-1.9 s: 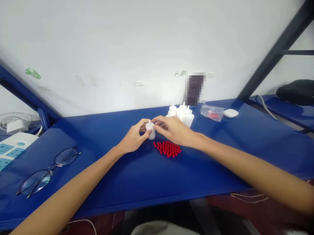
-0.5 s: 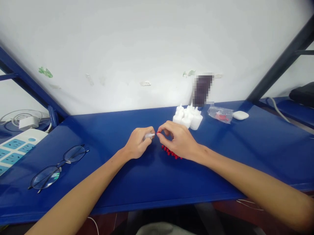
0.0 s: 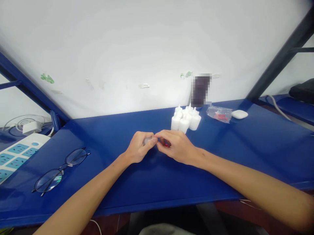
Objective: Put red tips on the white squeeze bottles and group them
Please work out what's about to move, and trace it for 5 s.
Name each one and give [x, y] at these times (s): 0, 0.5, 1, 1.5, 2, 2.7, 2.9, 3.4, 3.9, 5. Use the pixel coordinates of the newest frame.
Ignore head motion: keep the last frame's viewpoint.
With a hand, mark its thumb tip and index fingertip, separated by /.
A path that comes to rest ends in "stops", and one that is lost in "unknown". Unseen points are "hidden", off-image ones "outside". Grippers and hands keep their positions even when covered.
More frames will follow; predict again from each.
white nozzle cap: [148, 140] [149, 142] [155, 138] [150, 135] [150, 135] [149, 135] [149, 135] [149, 135] [149, 135] hidden
white nozzle cap: hidden hidden hidden hidden [148, 143] [149, 136] [150, 135] [151, 131] [148, 131] [148, 131]
small red tip: [156, 135] [156, 135] [157, 135] [148, 130] [148, 130] [148, 130] [148, 130] hidden hidden hidden
small red tip: hidden hidden hidden hidden [156, 140] [155, 132] [155, 131] [154, 127] [143, 127] [147, 127]
left hand: [158, 138]/[152, 148] [159, 141]/[153, 147] [155, 142]/[155, 136] [148, 132]/[146, 128] [154, 145]/[153, 145] [157, 149]/[154, 154] [156, 149]/[152, 154] [152, 136]/[151, 126] [150, 134]/[147, 130] [156, 143]/[158, 145]
right hand: [158, 142]/[156, 142] [158, 144]/[156, 146] [158, 137]/[158, 138] [160, 151]/[165, 150] [158, 141]/[156, 142] [155, 148]/[153, 149] [156, 148]/[153, 149] [160, 135]/[160, 131] [166, 146]/[165, 146] [162, 141]/[160, 142]

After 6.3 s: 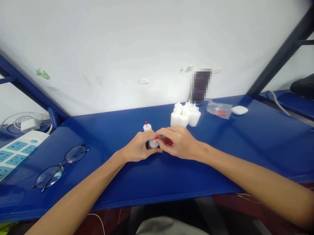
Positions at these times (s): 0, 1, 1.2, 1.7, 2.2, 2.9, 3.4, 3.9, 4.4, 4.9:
white nozzle cap: [153, 143] [152, 136] [150, 136] [147, 141] [153, 136] [145, 125] stops
white nozzle cap: hidden hidden hidden hidden hidden [137, 129] [129, 128] [140, 135] [150, 142] [149, 143]
small red tip: [156, 138] [158, 134] [157, 135] [158, 135] [159, 134] [145, 120] stops
left hand: [163, 150]/[162, 144] [162, 141]/[160, 137] [158, 139]/[159, 142] [156, 142]/[148, 146] [153, 142]/[156, 130] [148, 128]/[144, 123] [138, 123]/[138, 123] [151, 138]/[146, 144] [153, 136]/[155, 146] [160, 144]/[156, 149]
right hand: [159, 140]/[156, 140] [159, 136]/[162, 140] [159, 137]/[161, 140] [155, 143]/[155, 143] [159, 136]/[160, 136] [168, 136]/[167, 136] [170, 153]/[171, 151] [169, 150]/[171, 151] [157, 143]/[157, 142] [157, 146]/[154, 145]

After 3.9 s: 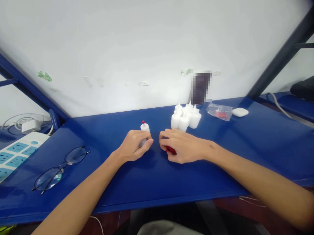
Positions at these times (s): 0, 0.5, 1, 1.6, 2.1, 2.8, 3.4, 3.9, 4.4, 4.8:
white nozzle cap: [140, 137] [151, 144] [150, 145] [150, 142] [138, 119] [143, 124] [143, 124] [143, 124] hidden hidden
white nozzle cap: hidden hidden hidden hidden hidden hidden [150, 138] [150, 141] [141, 120] [141, 121]
small red tip: hidden [156, 143] [156, 142] [157, 140] [137, 112] [142, 119] [142, 119] [142, 119] hidden hidden
small red tip: hidden hidden hidden hidden hidden hidden [156, 141] [149, 128] [144, 117] [138, 115]
left hand: [152, 140]/[147, 146] [153, 138]/[155, 148] [161, 146]/[157, 151] [159, 147]/[161, 134] [140, 120]/[138, 116] [133, 122]/[138, 121] [157, 139]/[160, 141] [158, 142]/[160, 148] [145, 125]/[143, 115] [144, 122]/[141, 117]
right hand: [170, 152]/[172, 153] [158, 145]/[157, 144] [158, 148]/[155, 147] [158, 143]/[157, 142] [165, 142]/[161, 138] [166, 149]/[168, 149] [158, 142]/[157, 143] [157, 143]/[156, 144] [165, 129]/[162, 128] [187, 117]/[192, 116]

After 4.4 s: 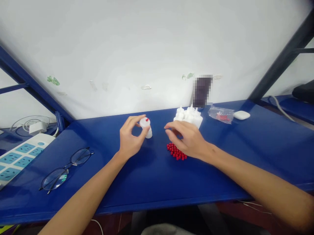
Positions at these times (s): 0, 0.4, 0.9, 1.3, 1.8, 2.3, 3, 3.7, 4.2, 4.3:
white nozzle cap: hidden hidden [189, 118] [178, 129] [164, 132] [157, 138] [157, 144] [157, 140] [158, 143] [158, 143]
small red tip: [147, 120] [141, 118] [142, 118] [142, 117] [144, 117] stops
left hand: [148, 127]/[146, 117] [147, 124]/[144, 120] [148, 124]/[145, 120] [147, 123]/[146, 120] [148, 124]/[149, 121] [154, 144]/[154, 133] [160, 148]/[161, 142] [158, 142]/[161, 145] [158, 146]/[161, 147] [158, 147]/[161, 148]
right hand: [168, 132]/[165, 130] [189, 119]/[194, 119] [186, 121]/[190, 124] [180, 126]/[185, 130] [166, 135]/[170, 133] [168, 135]/[162, 134] [177, 142]/[173, 142] [170, 142]/[168, 143] [169, 146]/[170, 147] [169, 146]/[170, 147]

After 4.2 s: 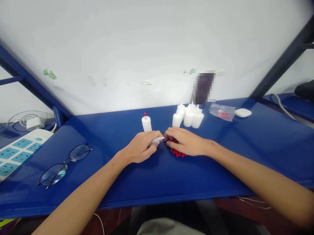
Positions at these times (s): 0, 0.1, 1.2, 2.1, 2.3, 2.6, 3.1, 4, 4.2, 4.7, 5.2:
left hand: [158, 143]/[161, 144] [158, 143]/[161, 144] [158, 144]/[161, 144] [161, 133]/[161, 144] [165, 134]/[161, 147] [165, 137]/[159, 149] [164, 140]/[159, 147] [154, 128]/[155, 140] [154, 128]/[156, 140] [159, 133]/[161, 138] [160, 138]/[161, 138]
right hand: [168, 143]/[170, 143] [168, 142]/[170, 143] [170, 134]/[168, 137] [163, 137]/[160, 137] [164, 141]/[159, 140] [163, 144]/[158, 142] [163, 146]/[159, 145] [164, 138]/[160, 136] [165, 135]/[161, 133] [161, 140]/[155, 137] [159, 142]/[152, 138]

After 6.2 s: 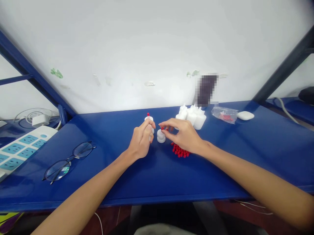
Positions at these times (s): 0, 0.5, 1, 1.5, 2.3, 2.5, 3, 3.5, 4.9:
white nozzle cap: hidden hidden hidden hidden [145, 135] [149, 137] [156, 137] [155, 139] hidden
small red tip: hidden hidden hidden hidden [165, 123] [162, 126] [160, 128] [160, 128] hidden
left hand: [151, 124]/[155, 130] [154, 126]/[156, 130] [157, 137]/[159, 133] [159, 140]/[158, 138] [143, 125]/[148, 128] [147, 127]/[152, 131] [156, 135]/[160, 132] [157, 136]/[159, 132] [161, 143]/[163, 137]
right hand: [164, 130]/[159, 128] [163, 131]/[158, 129] [160, 142]/[155, 142] [158, 143]/[154, 141] [165, 125]/[163, 124] [163, 128]/[160, 125] [161, 137]/[161, 133] [160, 142]/[158, 141] [156, 143]/[156, 144]

